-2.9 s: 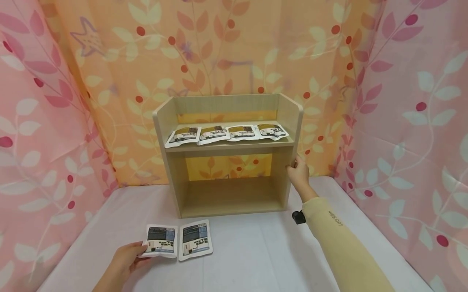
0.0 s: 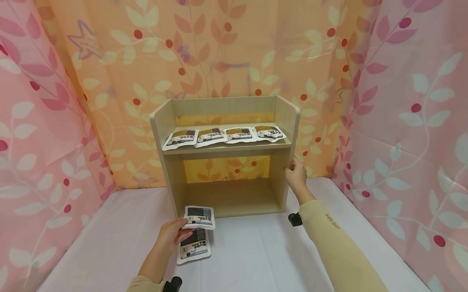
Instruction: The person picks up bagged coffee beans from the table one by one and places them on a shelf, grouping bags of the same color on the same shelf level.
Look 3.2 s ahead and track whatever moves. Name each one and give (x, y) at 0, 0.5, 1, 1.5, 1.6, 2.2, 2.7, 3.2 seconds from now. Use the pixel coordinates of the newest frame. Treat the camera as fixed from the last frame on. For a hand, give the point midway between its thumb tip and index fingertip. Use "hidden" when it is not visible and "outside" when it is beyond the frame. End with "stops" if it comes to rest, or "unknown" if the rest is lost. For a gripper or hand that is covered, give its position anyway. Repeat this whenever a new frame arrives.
white coffee bag with dark blue label: (200, 217) (205, 215) (204, 215) (204, 212) (204, 211) stops

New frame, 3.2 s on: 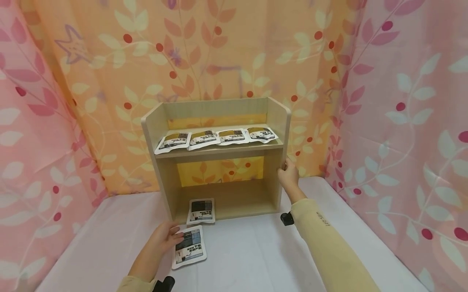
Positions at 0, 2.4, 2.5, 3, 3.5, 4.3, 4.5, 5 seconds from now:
white coffee bag with dark blue label: (189, 247) hidden (193, 243) (192, 242) (191, 247) (197, 246) (201, 246) (208, 238)

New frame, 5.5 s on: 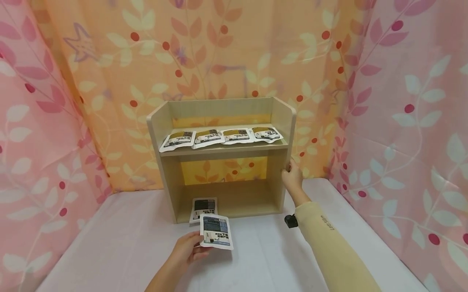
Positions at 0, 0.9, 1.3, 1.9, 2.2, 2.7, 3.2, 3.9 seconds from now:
white coffee bag with dark blue label: (216, 231) (224, 223) (227, 221) (229, 220) (231, 219) (233, 216) (235, 215) (234, 210)
left hand: (201, 237) (210, 229) (213, 227) (216, 225) (218, 223) (219, 221) (221, 220) (224, 219)

